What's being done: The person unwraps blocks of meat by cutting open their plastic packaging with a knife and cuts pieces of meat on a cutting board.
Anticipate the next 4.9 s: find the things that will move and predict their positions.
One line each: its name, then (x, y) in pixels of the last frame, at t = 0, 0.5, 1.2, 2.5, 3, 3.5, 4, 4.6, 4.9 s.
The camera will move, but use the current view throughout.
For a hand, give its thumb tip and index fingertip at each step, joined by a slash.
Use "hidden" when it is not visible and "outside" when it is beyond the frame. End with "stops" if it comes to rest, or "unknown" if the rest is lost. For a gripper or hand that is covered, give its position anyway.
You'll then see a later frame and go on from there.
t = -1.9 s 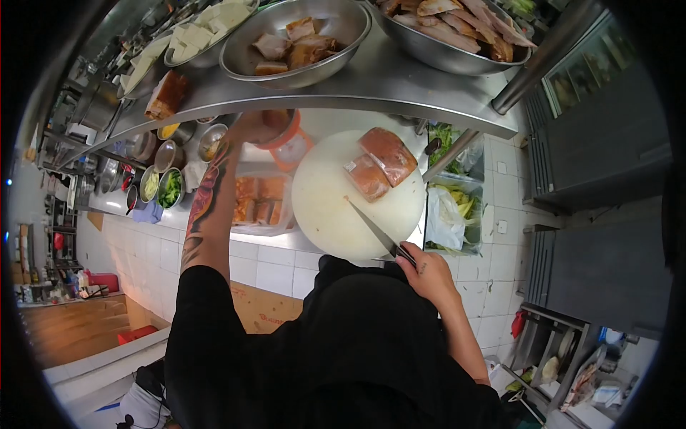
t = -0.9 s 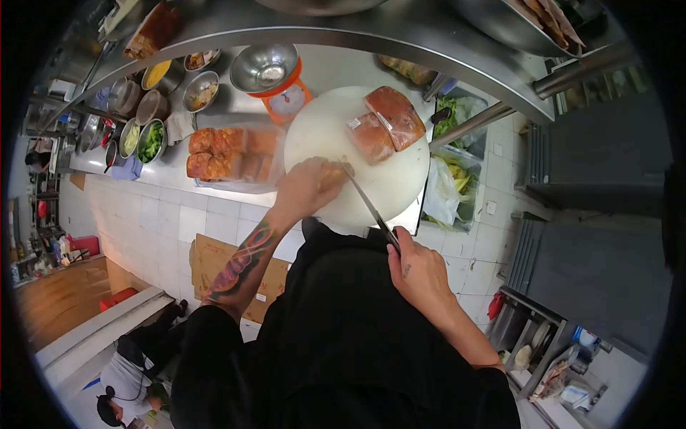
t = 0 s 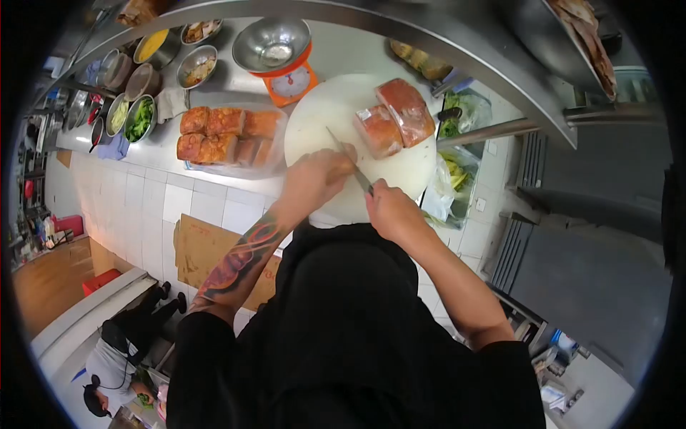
kitchen knife with black handle: (357, 172) (418, 192) (399, 211) (325, 173) (393, 204) (390, 197) (389, 191) stops
square block of roast pork belly: (339, 165) (333, 142) (324, 125) stops
small pork end piece: hidden (351, 157) (326, 168) (323, 189) (324, 183) (326, 177) (328, 171) outside outside
left hand: (345, 181)/(338, 150) (333, 161)/(345, 130) (320, 169)/(321, 159) (320, 195)/(313, 189) (452, 147)/(486, 135) (448, 131)/(486, 139) (309, 173)/(311, 153) outside (240, 83)/(241, 64)
right hand: (371, 191)/(383, 191) (427, 228)/(430, 229) (417, 237)/(425, 236) (344, 189)/(360, 187) (406, 227)/(411, 219) stops

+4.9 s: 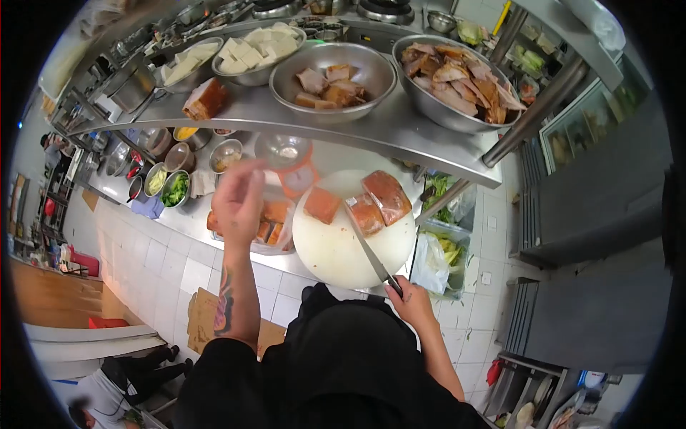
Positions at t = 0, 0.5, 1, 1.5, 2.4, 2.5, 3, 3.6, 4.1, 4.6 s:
kitchen knife with black handle: (373, 257) (374, 259) (369, 260) (368, 258) (368, 261) (368, 263) (364, 250) (361, 251) (335, 216) (347, 234)
square block of roast pork belly: (322, 205) (321, 220) (324, 230) (290, 146) (300, 152) (314, 191) (327, 232) stops
left hand: (260, 173)/(261, 162) (325, 229)/(325, 186) (327, 240)/(324, 204) (304, 141)/(301, 123) (314, 163)/(315, 143) (316, 207)/(316, 168) (323, 225)/(311, 206) (333, 229)/(319, 213) stops
right hand: (388, 286)/(393, 279) (387, 281)/(393, 276) (380, 281)/(385, 270) (380, 283)/(385, 270) (381, 285)/(385, 272) (379, 286)/(383, 274) (380, 277)/(385, 263) (379, 270)/(384, 270) (352, 228)/(362, 230) (361, 250)/(373, 250)

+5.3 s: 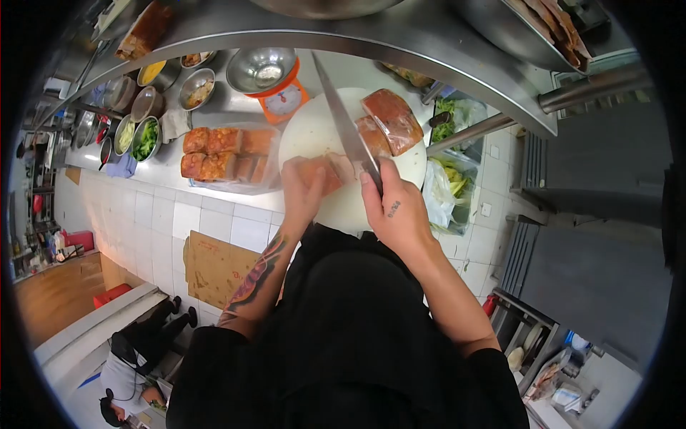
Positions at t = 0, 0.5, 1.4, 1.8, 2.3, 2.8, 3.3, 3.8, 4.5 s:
kitchen knife with black handle: (352, 136) (359, 161) (394, 204) (394, 201) (392, 196) (379, 204) (381, 197) (372, 197) (363, 206)
square block of roast pork belly: (319, 175) (317, 184) (314, 186) (314, 186) (306, 154) (266, 72) (268, 73) (263, 94) (318, 171)
right hand: (364, 175)/(376, 170) (373, 192)/(382, 183) (404, 228)/(411, 220) (405, 228)/(410, 219) (403, 226)/(408, 217) (394, 235)/(401, 221) (397, 233)/(404, 218) (388, 226)/(393, 212) (374, 232)/(383, 216)

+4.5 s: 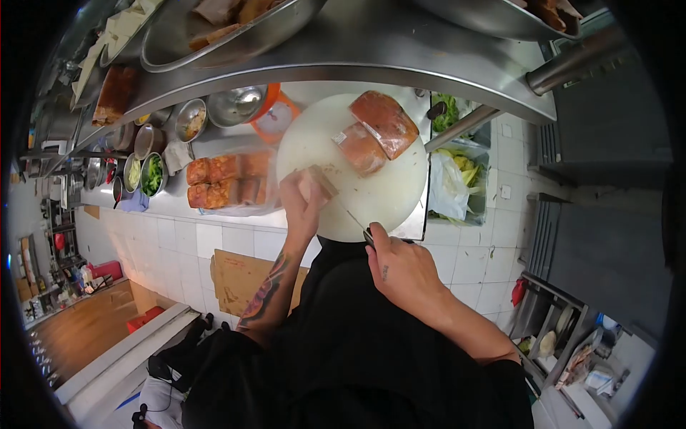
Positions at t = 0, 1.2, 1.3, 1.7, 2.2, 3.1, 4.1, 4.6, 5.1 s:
kitchen knife with black handle: (357, 222) (331, 190) (328, 183) (355, 203) (357, 199) (344, 203) (358, 204) (359, 201) (363, 216)
square block of roast pork belly: (316, 187) (315, 189) (316, 196) (225, 106) (245, 102) (250, 95) (305, 185) (241, 164) (245, 166)
left hand: (314, 182)/(298, 170) (320, 184)/(303, 172) (326, 194)/(307, 176) (241, 101)/(229, 84) (261, 93)/(259, 75) (260, 91)/(258, 79) (304, 193)/(284, 156) (252, 173)/(238, 141) (226, 180)/(210, 152)
right hand: (371, 247)/(379, 229) (353, 222)/(359, 218) (348, 210)/(355, 205) (373, 225)/(382, 217) (375, 224)/(385, 218) (366, 229)/(377, 221) (376, 232)/(383, 218) (378, 232)/(384, 215) (383, 244)/(386, 228)

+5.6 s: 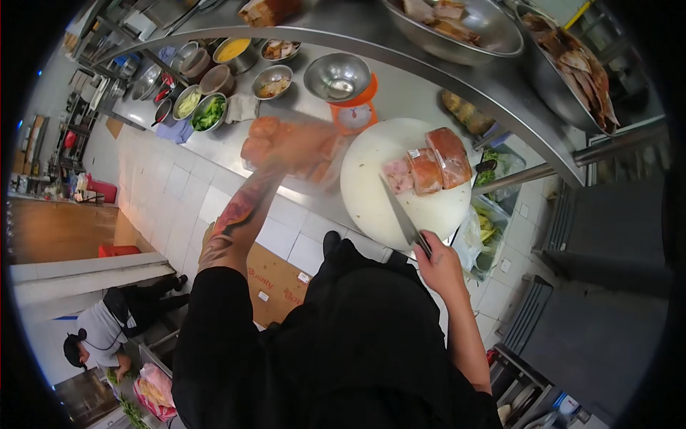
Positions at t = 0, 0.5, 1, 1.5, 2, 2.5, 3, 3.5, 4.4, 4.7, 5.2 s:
square block of roast pork belly: (319, 150) (364, 182) (376, 194) (346, 71) (355, 80) (353, 80) (378, 197) (379, 186) (361, 183) (367, 192) (366, 192)
left hand: (322, 156)/(339, 128) (370, 176)/(368, 157) (379, 210)/(386, 166) (354, 74)/(351, 53) (363, 84)/(361, 61) (359, 85)/(352, 63) (374, 212)/(388, 173) (383, 208)/(389, 169) (364, 173)/(357, 152) (372, 179)/(367, 164) (370, 182)/(360, 173)
right hand: (418, 245)/(423, 232) (413, 237)/(418, 230) (416, 244)/(423, 236) (415, 247)/(424, 235) (417, 247)/(426, 236) (413, 240)/(418, 226) (416, 241)/(422, 239) (419, 238)/(424, 235) (413, 245)/(419, 233) (415, 248)/(421, 237) (415, 265)/(424, 244)

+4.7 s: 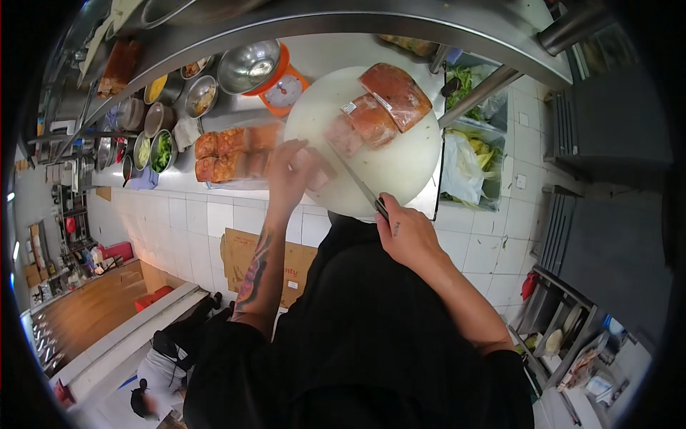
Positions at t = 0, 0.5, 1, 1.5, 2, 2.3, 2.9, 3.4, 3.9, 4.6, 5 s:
kitchen knife with black handle: (361, 184) (356, 203) (342, 192) (341, 181) (331, 168) (367, 179) (369, 175) stops
square block of roast pork belly: (313, 169) (315, 169) (316, 169) (316, 169) (317, 171) (310, 174) (245, 103) (252, 70) (252, 72) (258, 66) (245, 137)
thin pale pork slice: hidden hidden hidden hidden (336, 151) (352, 141) (346, 151) stops
left hand: (312, 155)/(304, 141) (314, 157)/(303, 151) (311, 160)/(302, 150) (315, 158)/(302, 149) (315, 157)/(304, 150) (308, 172)/(291, 158) (235, 95)/(242, 79) (278, 63)/(273, 36) (258, 65)/(256, 47) (268, 67)/(260, 43) (252, 151)/(256, 113)
right hand: (381, 214)/(387, 198) (377, 239)/(382, 212) (369, 236)/(374, 208) (370, 227)/(373, 208) (360, 196)/(364, 193) (386, 205)/(396, 200) (389, 204)/(397, 195) stops

